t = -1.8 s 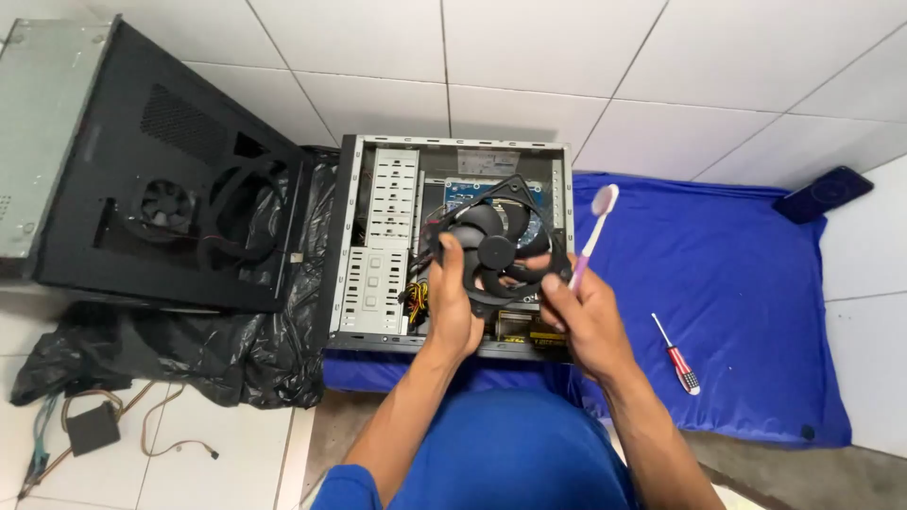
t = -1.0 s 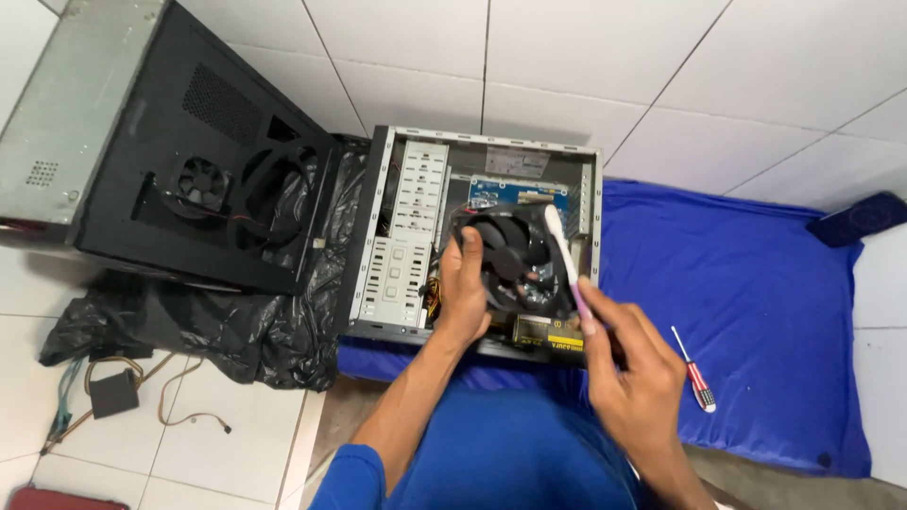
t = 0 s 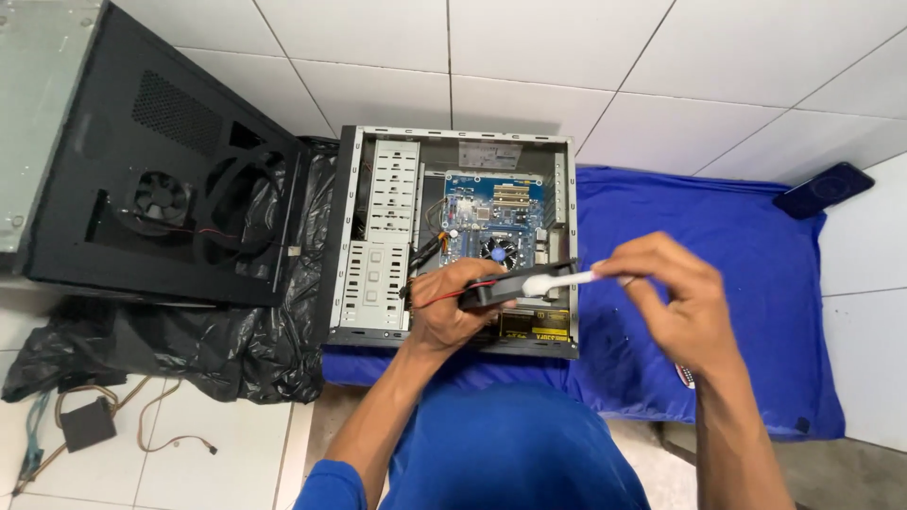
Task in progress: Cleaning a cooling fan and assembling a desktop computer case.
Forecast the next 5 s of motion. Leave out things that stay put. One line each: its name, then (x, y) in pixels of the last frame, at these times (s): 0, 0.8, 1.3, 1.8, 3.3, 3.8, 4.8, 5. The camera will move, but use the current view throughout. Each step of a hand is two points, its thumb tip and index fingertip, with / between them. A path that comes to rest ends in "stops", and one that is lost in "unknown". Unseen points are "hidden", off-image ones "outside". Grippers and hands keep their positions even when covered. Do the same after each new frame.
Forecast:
black cooling fan: (516, 285) (511, 252) (533, 260) (527, 263) (473, 241) (465, 228) (485, 198) (471, 187)
pink and white toothbrush: (585, 276) (629, 241) (589, 249) (554, 256) (515, 281) (516, 288) (537, 231) (506, 259)
left hand: (513, 301)/(492, 269) (497, 224)/(488, 218) (559, 305)/(510, 222) (542, 331)/(504, 210) (458, 222)/(471, 226) (444, 211)/(459, 239) (451, 197)/(480, 211) (439, 194)/(465, 206)
right hand: (624, 273)/(599, 273) (618, 249)/(634, 210) (559, 258)/(546, 276) (576, 272)/(552, 255) (532, 325)/(525, 294) (529, 334)/(521, 294) (537, 271)/(543, 250) (505, 295)/(511, 274)

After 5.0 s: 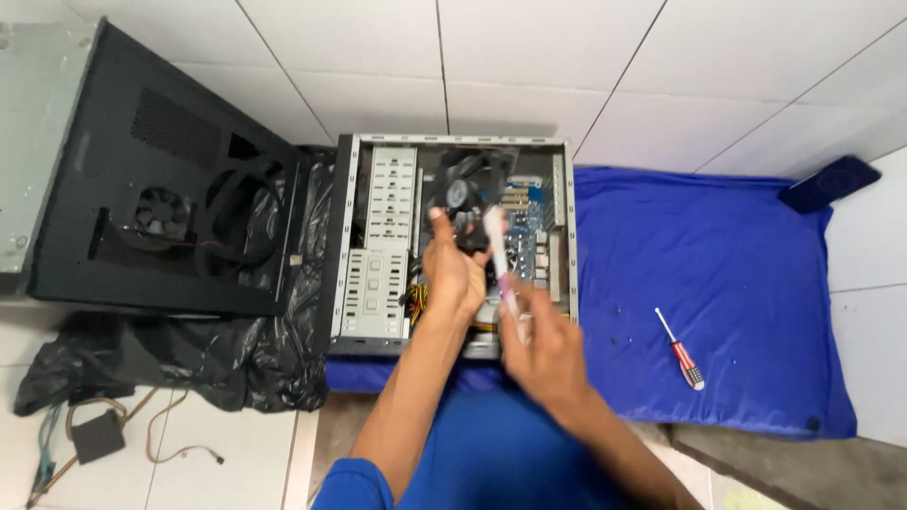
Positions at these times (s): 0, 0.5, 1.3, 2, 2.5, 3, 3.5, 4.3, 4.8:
black cooling fan: (468, 198) (465, 205) (549, 257) (462, 258) (430, 223) (469, 219) (472, 220) (502, 210) (498, 253)
pink and white toothbrush: (503, 272) (551, 259) (622, 211) (499, 264) (489, 303) (540, 251) (533, 247) (525, 287) (596, 284)
left hand: (435, 207)/(462, 217) (427, 205)/(447, 213) (483, 295)/(481, 287) (434, 216)/(457, 255) (391, 209)/(430, 231) (438, 216)/(461, 235) (441, 216)/(462, 230) (499, 243)/(482, 213) (449, 226)/(429, 209)
right hand: (503, 308)/(508, 287) (553, 287)/(557, 256) (580, 237)/(587, 211) (512, 296)/(501, 250) (517, 342)/(499, 299) (556, 267)/(543, 244) (571, 256)/(549, 250) (510, 286)/(525, 251) (550, 284)/(543, 268)

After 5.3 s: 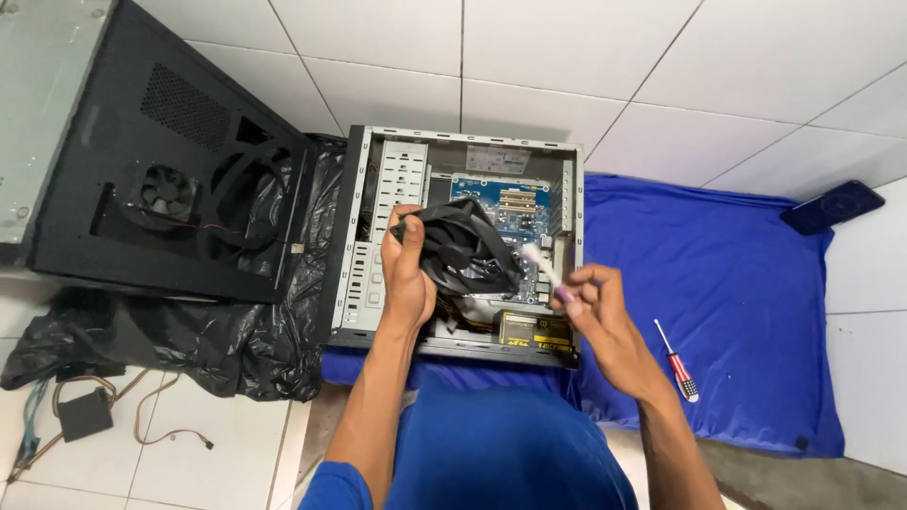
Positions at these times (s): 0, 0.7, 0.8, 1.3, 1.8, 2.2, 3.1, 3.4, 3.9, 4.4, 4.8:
black cooling fan: (461, 249) (469, 256) (454, 248) (506, 284) (478, 248) (460, 184) (604, 269) (558, 273) (559, 270) (571, 266) (569, 271)
pink and white toothbrush: (557, 285) (545, 296) (555, 302) (554, 289) (636, 263) (638, 327) (644, 324) stops
left hand: (407, 214)/(427, 218) (427, 216)/(440, 220) (416, 215)/(421, 217) (517, 295)/(485, 267) (461, 228)/(443, 215) (380, 155)/(423, 170) (596, 311)/(612, 291) (525, 272)/(558, 258) (543, 320)/(554, 214) (564, 312)/(572, 219) (563, 299)/(579, 233)
right hand: (574, 300)/(573, 280) (561, 310)/(555, 297) (570, 314)/(565, 301) (573, 296)/(564, 287) (646, 281)/(648, 266) (639, 348)/(644, 333) (677, 255)/(604, 237) (629, 268)/(587, 247) (532, 312)/(546, 281) (605, 308)/(603, 279) (683, 356)/(676, 336)

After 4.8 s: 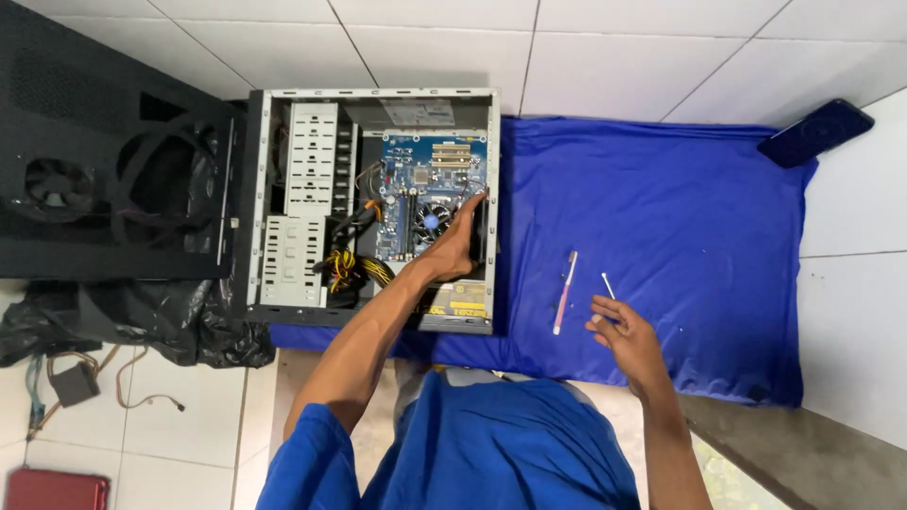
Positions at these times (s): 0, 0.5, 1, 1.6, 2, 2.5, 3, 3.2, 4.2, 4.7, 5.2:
black cooling fan: (478, 234) (474, 231) (474, 231) (479, 227) (482, 233) (479, 235) (482, 238) (479, 207) (472, 212) stops
pink and white toothbrush: (564, 293) (564, 293) (564, 293) (564, 293) (576, 282) (601, 254) stops
red-handled screwdriver: (609, 288) (609, 288) (609, 288) (609, 288) (609, 288) (609, 288) (619, 313) (570, 283) (550, 243) (500, 217) (504, 230)
left hand: (472, 264)/(486, 192) (472, 202)/(476, 198) (476, 203)/(469, 202) (484, 206)/(475, 210) (486, 201)/(476, 226) (479, 201)/(472, 223) (484, 201)/(475, 223) (481, 204)/(468, 215) (476, 212)/(480, 208) stops
right hand: (595, 319)/(595, 297) (595, 322)/(592, 308) (607, 315)/(603, 302) (572, 312)/(574, 308) (565, 307)/(574, 307) (627, 300)/(633, 296) (612, 326)/(619, 321) (570, 292)/(568, 282) (527, 243)/(533, 237) (478, 218)/(484, 208) (502, 252)/(514, 208)

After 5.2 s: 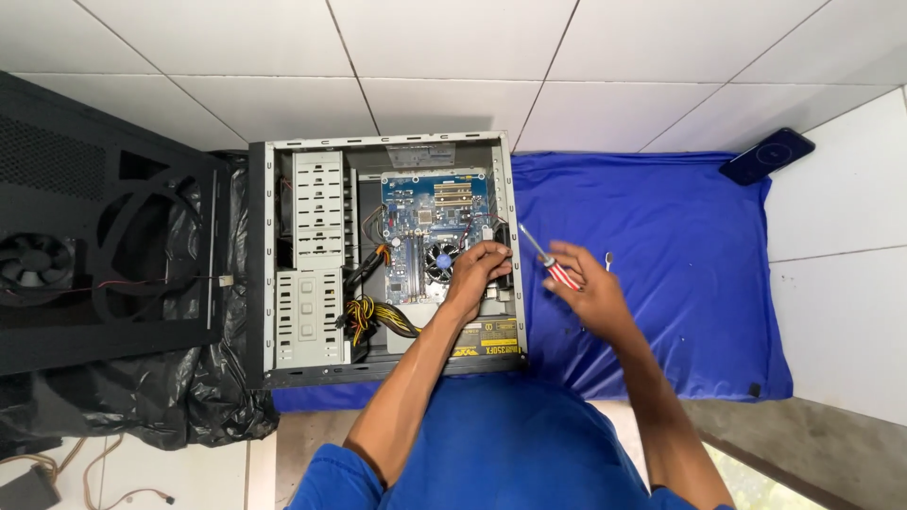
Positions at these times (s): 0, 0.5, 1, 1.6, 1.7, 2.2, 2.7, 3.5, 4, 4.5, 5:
red-handled screwdriver: (554, 265) (558, 280) (559, 284) (559, 281) (564, 278) (574, 273) (606, 285) (584, 253) (585, 254) (595, 250) (586, 259)
right hand: (546, 286)/(552, 242) (565, 295)/(553, 275) (563, 298)/(551, 275) (564, 298)/(553, 275) (568, 292)/(561, 273) (571, 287)/(569, 267) (602, 298)/(597, 281) (582, 267)/(576, 251) (584, 267)/(578, 251) (596, 262)/(588, 258) (585, 270)/(576, 258)

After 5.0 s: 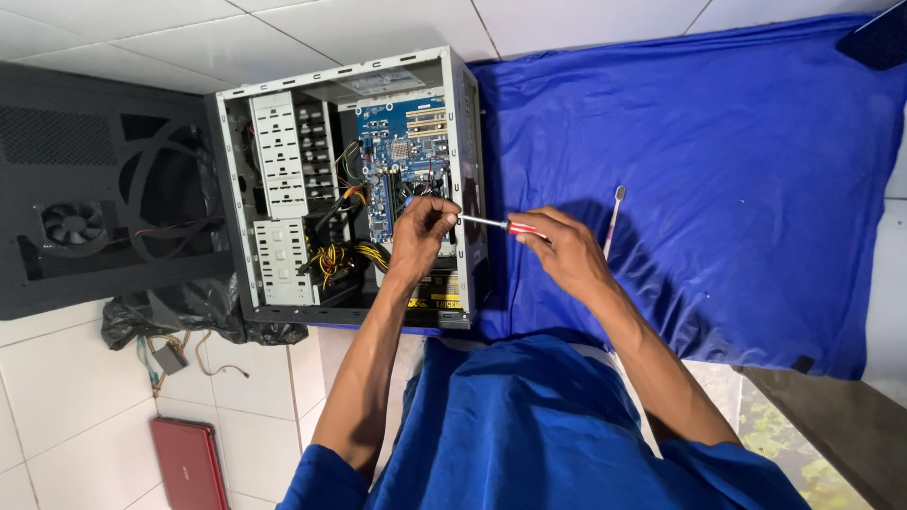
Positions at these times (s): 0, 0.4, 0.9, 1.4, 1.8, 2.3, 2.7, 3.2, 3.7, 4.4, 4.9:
black cooling fan: (445, 203) (445, 204) (446, 204) (446, 211) (453, 206) (443, 209) (420, 206) (424, 220) (380, 216) (437, 216) (445, 213)
red-handled screwdriver: (510, 225) (510, 226) (511, 227) (517, 232) (529, 254) (531, 286) (530, 292) (462, 280) (513, 267) (586, 294) (560, 286)
left hand: (456, 218)/(456, 211) (452, 222)/(457, 204) (455, 226)/(451, 207) (455, 227)/(447, 205) (457, 225)/(448, 203) (440, 218)/(440, 200) (424, 222)/(426, 199) (387, 296)/(397, 286) (377, 255)/(359, 213) (432, 227)/(430, 196) (449, 232)/(439, 190)
right hand: (517, 235)/(507, 221) (517, 237)/(507, 223) (519, 237)/(509, 222) (521, 241)/(515, 222) (532, 263)/(539, 247) (534, 302)/(548, 283) (525, 297)/(532, 282) (469, 231)/(449, 250) (484, 271)/(481, 259) (565, 301)/(564, 292) (531, 296)/(536, 268)

